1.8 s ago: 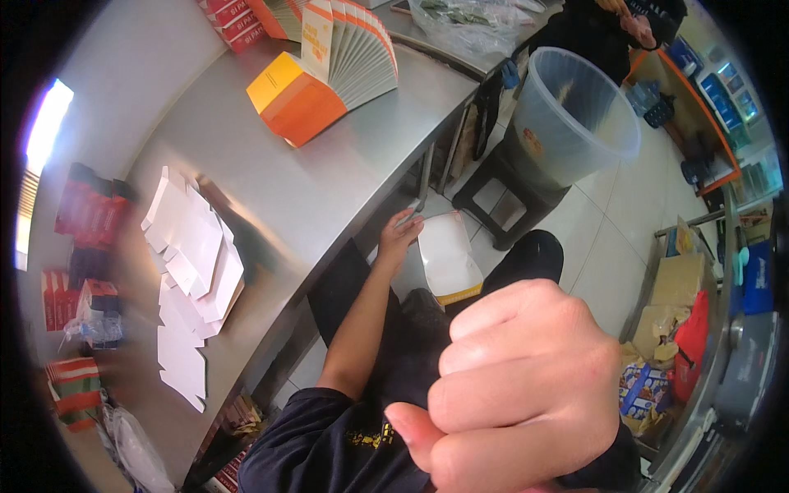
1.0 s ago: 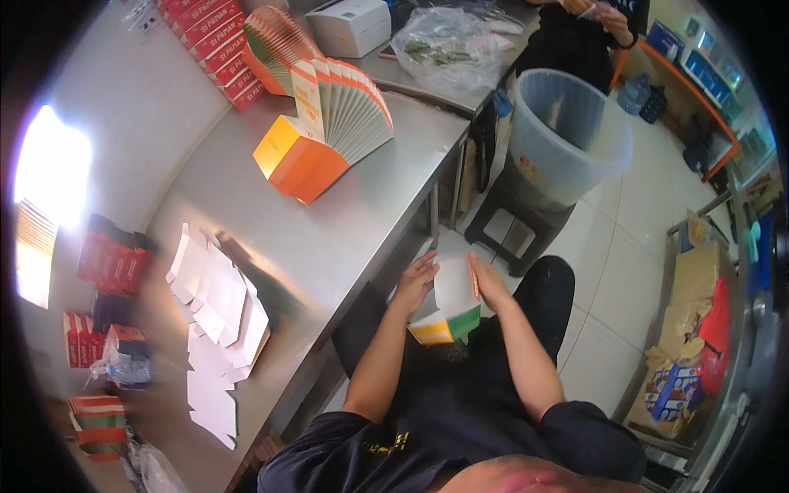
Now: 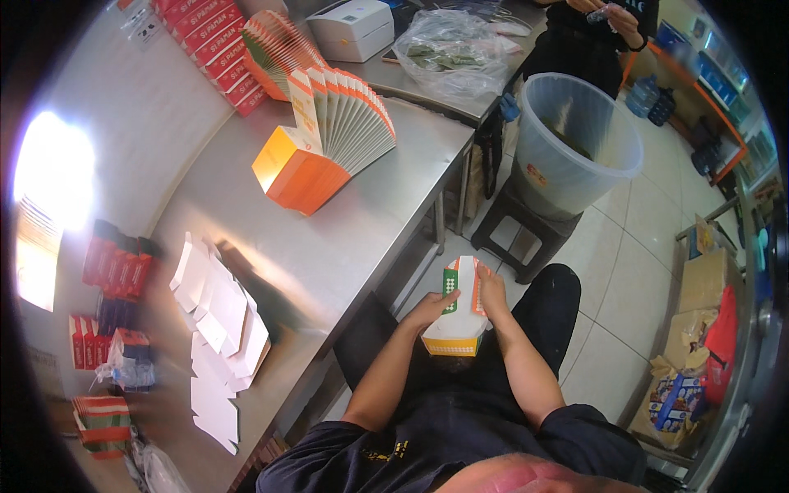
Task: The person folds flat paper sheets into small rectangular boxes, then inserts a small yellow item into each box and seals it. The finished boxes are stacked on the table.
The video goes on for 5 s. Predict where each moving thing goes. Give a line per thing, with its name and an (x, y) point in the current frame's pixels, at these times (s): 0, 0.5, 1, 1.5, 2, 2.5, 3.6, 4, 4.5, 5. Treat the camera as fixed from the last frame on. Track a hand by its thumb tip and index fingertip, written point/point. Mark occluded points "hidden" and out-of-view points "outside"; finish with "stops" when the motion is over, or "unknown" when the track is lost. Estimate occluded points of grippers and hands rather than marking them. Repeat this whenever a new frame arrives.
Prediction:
yellow, orange and green paper box: (457, 312) (449, 292) (441, 287) (453, 306) (453, 292) (290, 268) (288, 132) (290, 142) (312, 143) (301, 137)
fanned stack of nested orange boxes: (330, 154) (330, 154) (330, 154) (330, 154) (330, 154) (330, 154) (330, 154) (333, 155) (345, 158) (362, 145)
left hand: (458, 290)/(462, 304) (435, 272)/(432, 272) (435, 275)/(439, 270) (454, 288)/(447, 271) (471, 305)/(429, 269) (331, 303)/(294, 253) (282, 157)/(286, 107) (335, 134)/(297, 86) (359, 141)/(335, 105) (377, 142)/(350, 110)
right hand: (480, 262)/(468, 275) (460, 280)/(460, 284) (450, 301)/(454, 267) (457, 293)/(464, 280) (465, 284)/(477, 279) (523, 258)/(497, 254) (440, 296)/(436, 292) (434, 302)/(431, 297) stops

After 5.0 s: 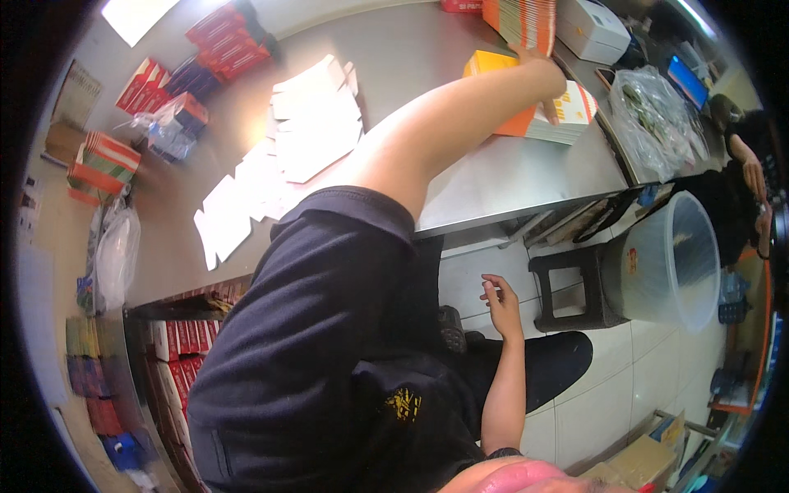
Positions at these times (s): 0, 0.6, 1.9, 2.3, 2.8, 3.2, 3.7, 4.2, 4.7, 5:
yellow, orange and green paper box: (313, 117) (313, 117) (308, 132) (306, 127) (568, 336) (526, 313) (515, 252) (498, 258) (491, 278) (500, 272)
fanned stack of nested orange boxes: (538, 116) (523, 100) stops
left hand: (550, 124)/(545, 82) (353, 122)/(349, 85) (302, 144)/(305, 133) (272, 117)/(275, 109) (492, 398)/(515, 391) (525, 286)/(530, 274) (479, 234)/(463, 232) (498, 257)/(492, 251) (503, 271)/(504, 272) (503, 269)/(503, 269)
right hand: (486, 283)/(485, 278) (477, 289)/(480, 281) (474, 291)/(476, 287) (473, 292)/(475, 287) (492, 293)/(503, 283) (489, 311)/(488, 314) (548, 293)/(557, 286) (499, 280)/(505, 271) (518, 274)/(516, 276) (517, 274)/(516, 274)

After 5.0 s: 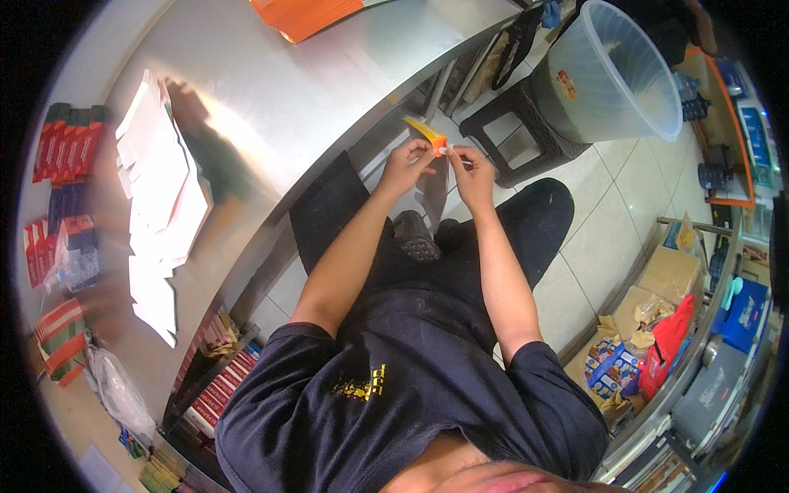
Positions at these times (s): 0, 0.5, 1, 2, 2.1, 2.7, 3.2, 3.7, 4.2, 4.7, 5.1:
yellow, orange and green paper box: (432, 158) (426, 179) (421, 177) (441, 180) (442, 174) (442, 179) (456, 162) (455, 160) (465, 126) (441, 155) (435, 158)
left hand: (434, 152)/(435, 152) (435, 158)/(434, 159) (431, 158)/(432, 153) (440, 149)/(442, 137) (441, 149)/(442, 137) (441, 149)/(440, 141) (448, 154)/(436, 143) (438, 155)/(434, 144) (427, 160)/(418, 145) (433, 144)/(413, 136) (427, 135)/(418, 143)
right hand: (450, 150)/(451, 150) (448, 156)/(449, 155) (441, 158)/(444, 159) (468, 147)/(471, 145) (462, 149)/(465, 146) (451, 149)/(449, 152) (445, 154)/(444, 150) (444, 155)/(448, 155) (445, 151)/(442, 155) (458, 170)/(462, 138) (443, 173)/(434, 150)

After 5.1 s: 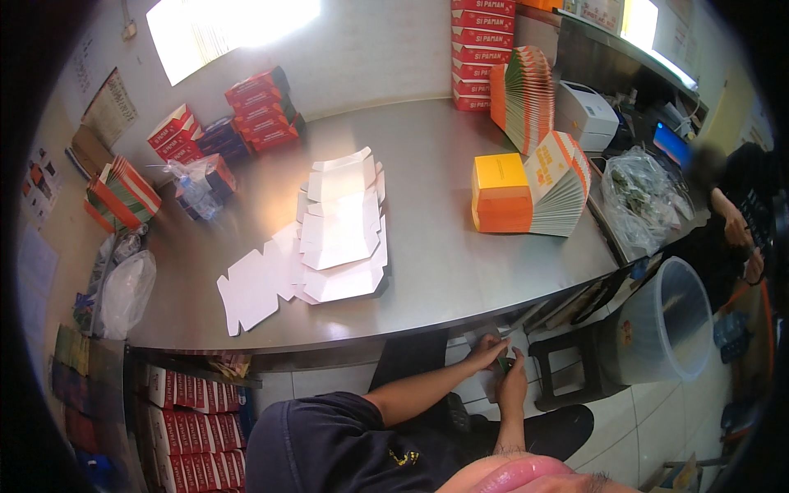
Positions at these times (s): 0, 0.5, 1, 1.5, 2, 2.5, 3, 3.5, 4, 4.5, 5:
yellow, orange and green paper box: (505, 360) (498, 361) (495, 356) (495, 353) (503, 345) (523, 352) (530, 376) (530, 370) (524, 372) (527, 371) (518, 371)
left hand: (509, 340)/(498, 343) (512, 351)/(512, 352) (514, 359)/(514, 361) (511, 360)/(513, 359) (505, 365)/(506, 365) (503, 341)/(500, 329) (505, 355)/(508, 352) (505, 361)/(511, 353) (509, 357)/(512, 350) (508, 358)/(511, 352) (502, 363)/(504, 354)
right hand: (507, 373)/(510, 353) (526, 360)/(528, 363) (522, 360)/(517, 366) (518, 364)/(519, 367) (513, 363)/(516, 371) (532, 365)/(536, 371) (526, 357)/(519, 361) (513, 361)/(513, 363) (512, 363)/(512, 361) (512, 363)/(514, 359) (504, 366)/(503, 363)

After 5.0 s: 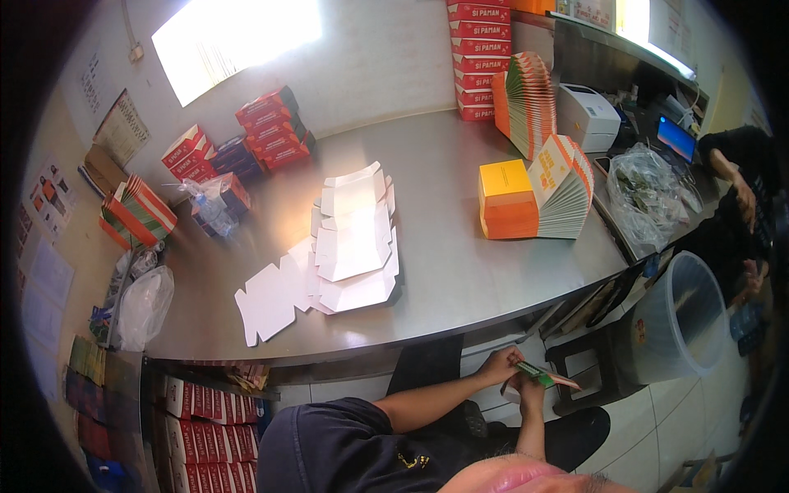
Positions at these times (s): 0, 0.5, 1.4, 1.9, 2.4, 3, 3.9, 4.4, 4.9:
yellow, orange and green paper box: (535, 376) (530, 374) (509, 378) (502, 362) (501, 365) (506, 372) (511, 368) (515, 377) (524, 386)
left hand: (519, 368)/(520, 360) (512, 367)/(504, 354) (523, 354)/(525, 353) (524, 355)/(526, 357) (524, 357)/(525, 359) (526, 361)/(524, 361) (525, 365)/(530, 361) (523, 354)/(519, 348) (526, 352)/(530, 343)
right hand: (520, 372)/(520, 368) (560, 362)/(577, 357) (539, 361)/(539, 362) (531, 362)/(530, 366) (528, 363)/(527, 367) (531, 364)/(530, 367) (531, 362)/(535, 371) (544, 363)/(544, 370) (557, 366)/(556, 373)

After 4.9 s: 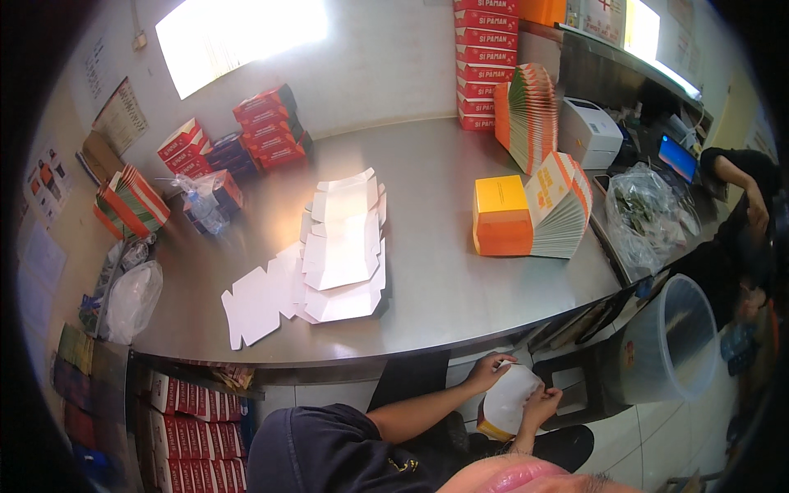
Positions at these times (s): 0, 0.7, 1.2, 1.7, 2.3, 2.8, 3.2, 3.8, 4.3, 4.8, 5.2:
yellow, orange and green paper box: (508, 402) (505, 404) (508, 401) (500, 405) (508, 404) (513, 403) (500, 413) (515, 390) (503, 379) (503, 393) (507, 393)
left hand: (511, 368)/(516, 359) (515, 372)/(516, 367) (514, 371)/(518, 367) (518, 379)/(515, 369) (519, 383)/(516, 375) (518, 366)/(521, 350) (519, 374)/(517, 375) (518, 370)/(513, 385) (517, 385)/(519, 378) (505, 386)/(513, 380) (512, 398)/(513, 362)
right hand: (542, 383)/(541, 389) (517, 377)/(519, 377) (522, 377)/(517, 376) (518, 379)/(519, 375) (520, 381)/(518, 377) (552, 379)/(547, 375) (529, 379)/(520, 376) (529, 383)/(522, 383) (503, 391)/(510, 371) (511, 399)/(524, 385) (521, 387)/(523, 386)

